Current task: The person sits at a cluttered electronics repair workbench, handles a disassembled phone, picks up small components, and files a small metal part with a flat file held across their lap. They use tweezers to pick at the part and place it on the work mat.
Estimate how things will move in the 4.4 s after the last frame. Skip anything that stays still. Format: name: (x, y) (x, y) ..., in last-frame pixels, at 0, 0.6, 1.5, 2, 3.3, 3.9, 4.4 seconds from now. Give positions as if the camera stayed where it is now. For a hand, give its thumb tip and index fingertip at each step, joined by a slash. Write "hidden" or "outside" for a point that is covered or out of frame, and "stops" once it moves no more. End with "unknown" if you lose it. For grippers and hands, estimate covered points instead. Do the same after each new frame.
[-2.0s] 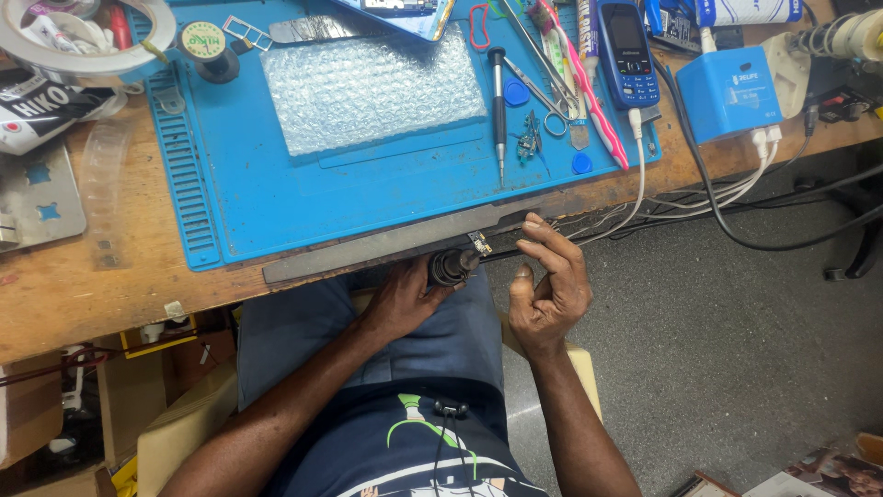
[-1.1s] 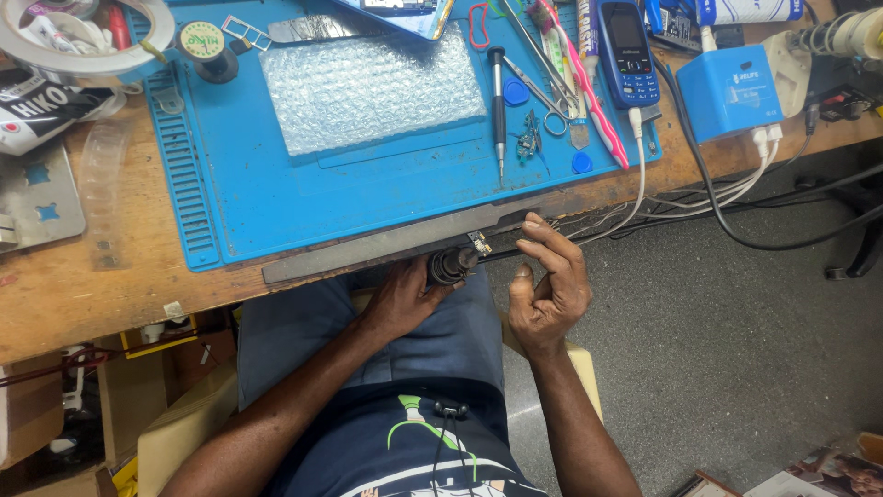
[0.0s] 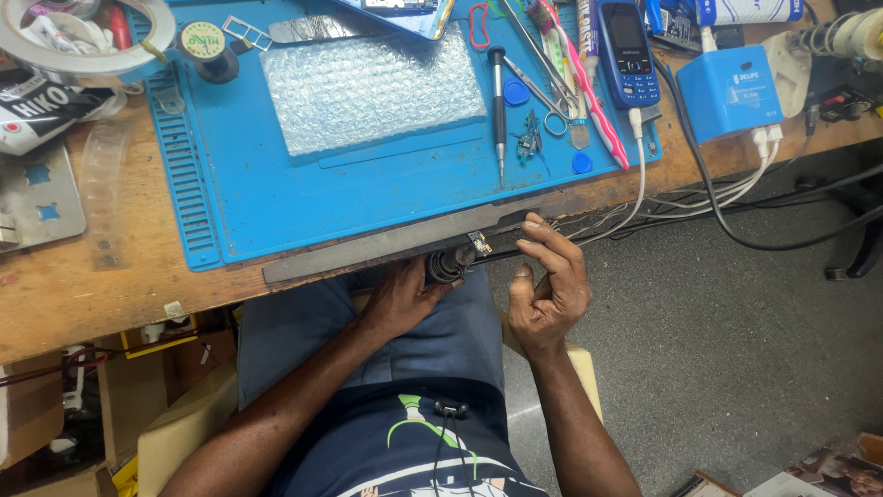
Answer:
black hot air gun with metal nozzle: (447, 265) (447, 265) (448, 267) (450, 268) (450, 266) (449, 264) (408, 258)
steel tweezers: (537, 51) (537, 51) (537, 51) (537, 51) (537, 51) (537, 51) outside
left hand: (459, 286)/(442, 252) (460, 285)/(442, 250) (460, 288)/(439, 259) (458, 289)/(437, 268) (456, 286)/(437, 247) (457, 287)/(442, 246) (435, 266)/(424, 234)
right hand: (527, 266)/(522, 244) (526, 266)/(521, 243) (525, 267)/(521, 244) (527, 267)/(522, 245) (529, 266)/(526, 240) (586, 92)/(577, 75) (545, 8)/outside

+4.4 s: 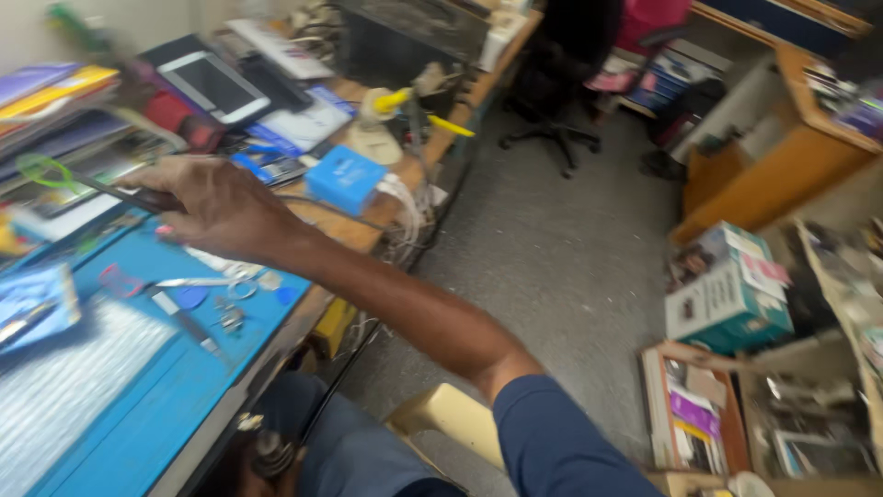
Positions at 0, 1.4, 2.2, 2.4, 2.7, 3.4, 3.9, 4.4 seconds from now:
black hot air gun with metal nozzle: (272, 451) (292, 427) stops
steel tweezers: (124, 195) hidden (295, 478) stops
left hand: (300, 432)/(269, 418) (313, 437)/(279, 423) (308, 450)/(284, 432) (308, 450)/(286, 435) (308, 449)/(285, 433) (309, 447)/(290, 440) stops
right hand: (165, 228)/(131, 179) (391, 402)/(362, 370) (293, 474)/(283, 462) (291, 473)/(281, 461) (288, 473)/(279, 459) stops

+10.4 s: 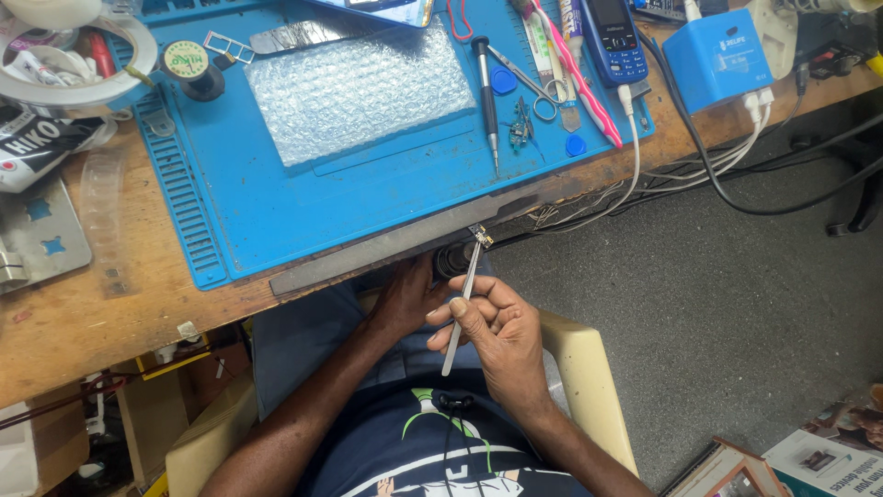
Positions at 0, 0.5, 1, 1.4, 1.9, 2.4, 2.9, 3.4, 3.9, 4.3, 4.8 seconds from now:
black hot air gun with metal nozzle: (454, 260) (454, 259) (454, 258) (454, 260) (454, 260) (454, 259) (470, 295) (474, 318) (627, 286) (521, 317) (522, 277)
steel tweezers: (461, 309) (463, 309) (464, 307) (464, 309) (465, 310) (465, 308) (537, 281) (463, 268) (410, 284) (524, 268) (412, 306)
left hand: (452, 283)/(444, 260) (457, 284)/(445, 262) (452, 281)/(445, 263) (452, 283)/(446, 261) (451, 282)/(444, 258) (451, 281)/(444, 263) (485, 319)/(481, 279) (509, 354)/(499, 279) (397, 321)/(401, 310) (574, 390)/(557, 316) (414, 339)/(398, 302)
right hand: (457, 304)/(452, 283) (460, 302)/(453, 282) (460, 302)/(454, 281) (460, 303)/(455, 283) (461, 303)/(456, 282) (462, 300)/(456, 280) (530, 296)/(529, 264) (476, 341)/(495, 302) (576, 297)/(587, 270) (507, 371)/(538, 320) (511, 288)/(522, 256)

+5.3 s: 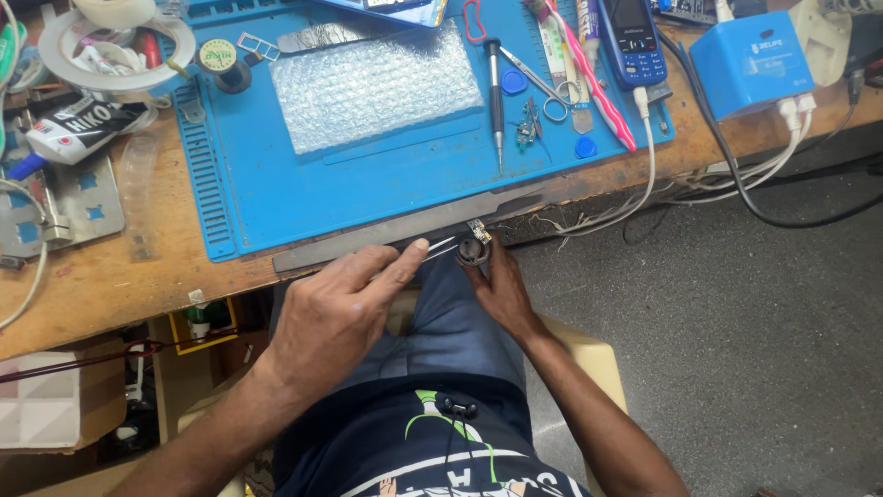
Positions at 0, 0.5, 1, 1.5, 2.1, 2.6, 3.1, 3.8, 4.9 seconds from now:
left hand: (393, 284)/(420, 242) (416, 281)/(450, 243) (409, 276)/(448, 244) (412, 276)/(449, 247) (414, 273)/(450, 244) stops

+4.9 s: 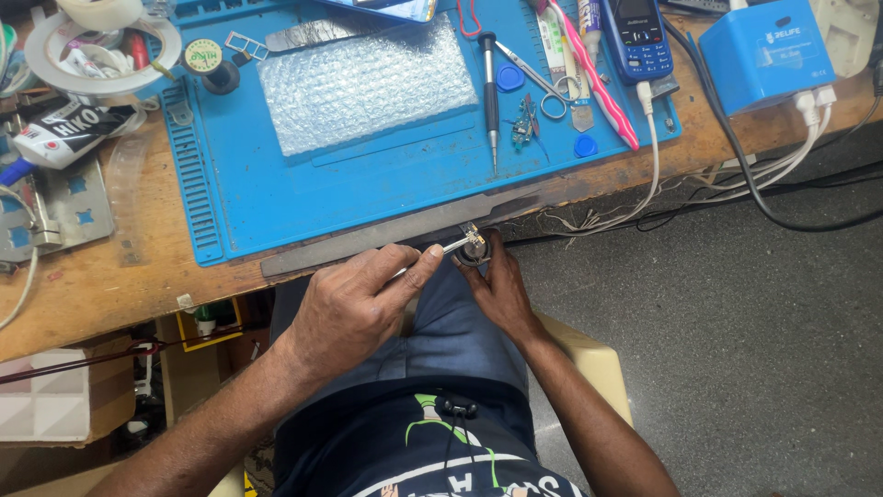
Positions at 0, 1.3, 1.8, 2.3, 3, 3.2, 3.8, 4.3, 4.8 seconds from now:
steel tweezers: (429, 257) (429, 258) (429, 258) (429, 257) (434, 261) (429, 280) (418, 279) (426, 270) (424, 267)
left hand: (412, 280)/(442, 249) (413, 278)/(442, 250) (412, 281)/(443, 250) (411, 279)/(443, 250) (418, 284)/(438, 249) (416, 307)/(428, 262) (396, 286)/(415, 289) (411, 277)/(424, 290) (413, 272)/(427, 287)

